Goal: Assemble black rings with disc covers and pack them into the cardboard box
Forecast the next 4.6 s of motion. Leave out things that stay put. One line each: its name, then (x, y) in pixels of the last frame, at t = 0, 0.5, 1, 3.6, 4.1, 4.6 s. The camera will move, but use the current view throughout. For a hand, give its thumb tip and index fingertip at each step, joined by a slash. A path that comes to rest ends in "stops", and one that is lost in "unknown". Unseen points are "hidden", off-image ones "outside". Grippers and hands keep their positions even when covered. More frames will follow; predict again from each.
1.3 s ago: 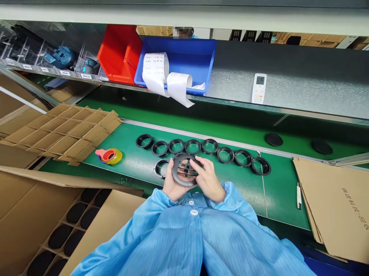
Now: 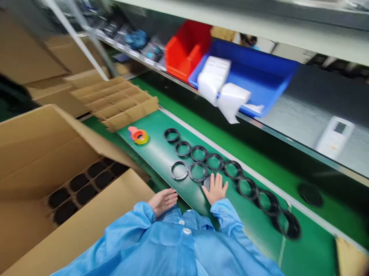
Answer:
black louvered disc cover: (210, 183) (198, 193) (149, 202) hidden hidden hidden
black louvered disc cover: (310, 194) (310, 194) (310, 194) (310, 194) (310, 194) (284, 162)
black plastic ring: (209, 186) (194, 195) (150, 211) hidden hidden hidden
left hand: (174, 189)/(176, 190) (178, 197)/(177, 191) (143, 207)/(145, 186) unknown
right hand: (203, 183)/(213, 173) (192, 203)/(200, 178) (156, 197)/(159, 187) (230, 184)/(228, 184) (306, 186)/(300, 186) (274, 167)/(273, 171)

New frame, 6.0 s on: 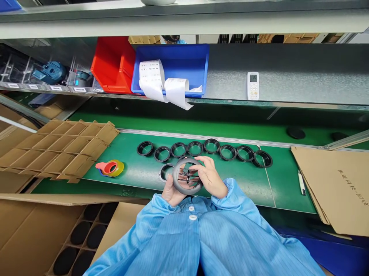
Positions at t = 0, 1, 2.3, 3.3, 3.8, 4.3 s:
black louvered disc cover: (188, 176) (194, 179) (198, 176) (257, 167) (254, 171) (213, 189)
black plastic ring: (262, 159) (262, 159) (262, 159) (256, 170) (253, 173) (209, 194)
left hand: (171, 173)/(187, 164) (175, 178)/(191, 164) (190, 170)/(194, 168) (197, 177)/(198, 177) (206, 181)/(206, 180) (205, 196)/(198, 185)
right hand: (199, 170)/(190, 170) (212, 172)/(198, 170) (194, 197)/(194, 168) (251, 174)/(260, 158) (251, 173)/(258, 162) (212, 200)/(208, 173)

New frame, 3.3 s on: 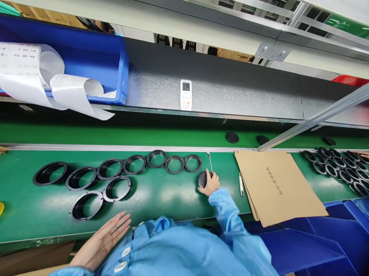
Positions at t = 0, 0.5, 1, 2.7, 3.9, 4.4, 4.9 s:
black louvered disc cover: (205, 179) (199, 186) (141, 225) outside hidden hidden hidden
black louvered disc cover: (232, 137) (232, 137) (232, 137) (232, 137) (232, 137) (223, 132) (160, 135)
black plastic ring: (204, 182) (198, 189) (135, 236) hidden hidden hidden hidden
left hand: (117, 215)/(126, 211) (131, 217)/(136, 213) (111, 252)/(118, 227) outside unknown
right hand: (199, 187)/(208, 169) (195, 189)/(203, 175) (141, 240)/(134, 205) outside (210, 146)/(208, 148) (225, 139)/(223, 140) (164, 151)/(163, 156)

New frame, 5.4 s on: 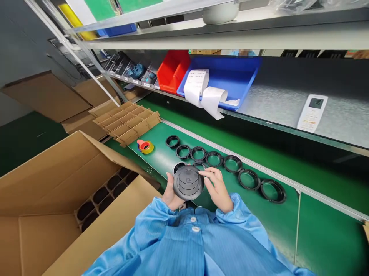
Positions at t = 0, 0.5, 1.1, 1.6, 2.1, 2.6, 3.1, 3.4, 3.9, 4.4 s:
black louvered disc cover: (188, 182) (165, 201) (165, 205) (172, 202) (178, 199) (180, 199) (178, 198) (176, 206) (174, 202) (171, 206)
left hand: (170, 173)/(188, 168) (153, 185)/(176, 179) (153, 186)/(177, 179) (158, 183)/(182, 177) (162, 183)/(185, 177) (164, 184)/(185, 179) (159, 190)/(180, 177) (160, 214)/(176, 182) (166, 191)/(178, 186) (173, 197)/(181, 196)
right hand: (205, 179)/(199, 176) (182, 195)/(176, 186) (181, 197)/(174, 193) (186, 193)/(178, 189) (193, 191)/(184, 185) (197, 192)/(190, 183) (197, 193)/(196, 200) (189, 204)/(190, 205) (189, 202)/(193, 210) (187, 211)/(187, 215)

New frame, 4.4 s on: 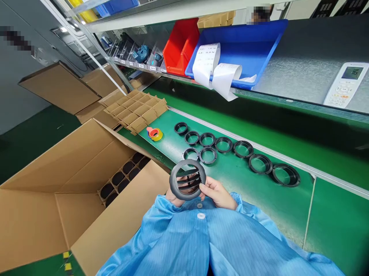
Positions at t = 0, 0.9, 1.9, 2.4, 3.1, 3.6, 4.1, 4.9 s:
black louvered disc cover: (187, 179) (191, 175) (203, 168) (211, 162) (216, 161) (217, 162) (219, 164) (283, 165)
black plastic ring: (285, 175) (285, 175) (285, 175) (285, 175) (285, 175) (285, 175) (285, 175) (277, 170)
left hand: (186, 175)/(193, 175) (190, 172)/(196, 171) (188, 158)/(202, 157) (196, 152)/(212, 152) (201, 151)/(216, 152) (202, 150)/(217, 151) (206, 152)/(221, 154) (224, 159)/(228, 161)
right hand: (201, 186)/(201, 191) (204, 181)/(207, 188) (213, 176)/(213, 183) (222, 171)/(220, 178) (228, 169)/(224, 176) (231, 168)/(226, 178) (233, 169)/(229, 156) (270, 171)/(291, 157)

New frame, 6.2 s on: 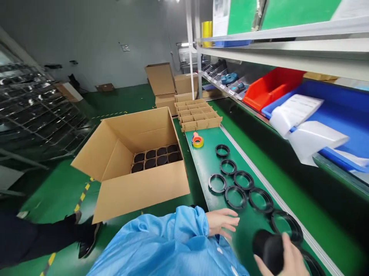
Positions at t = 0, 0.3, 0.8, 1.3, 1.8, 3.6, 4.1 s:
black louvered disc cover: (274, 253) (204, 207) (171, 173) (154, 162) (150, 172) hidden hidden
black plastic ring: (263, 245) (197, 214) (163, 173) (151, 157) hidden hidden hidden
left hand: (240, 223)/(238, 217) (202, 201)/(203, 190) (168, 172)/(168, 166) (152, 168)/(155, 152) (148, 178)/(155, 168) unknown
right hand: (245, 245)/(268, 222) (204, 212)/(214, 190) (175, 174)/(179, 171) (159, 163)/(164, 161) (170, 165)/(172, 162) outside/(337, 274) unknown

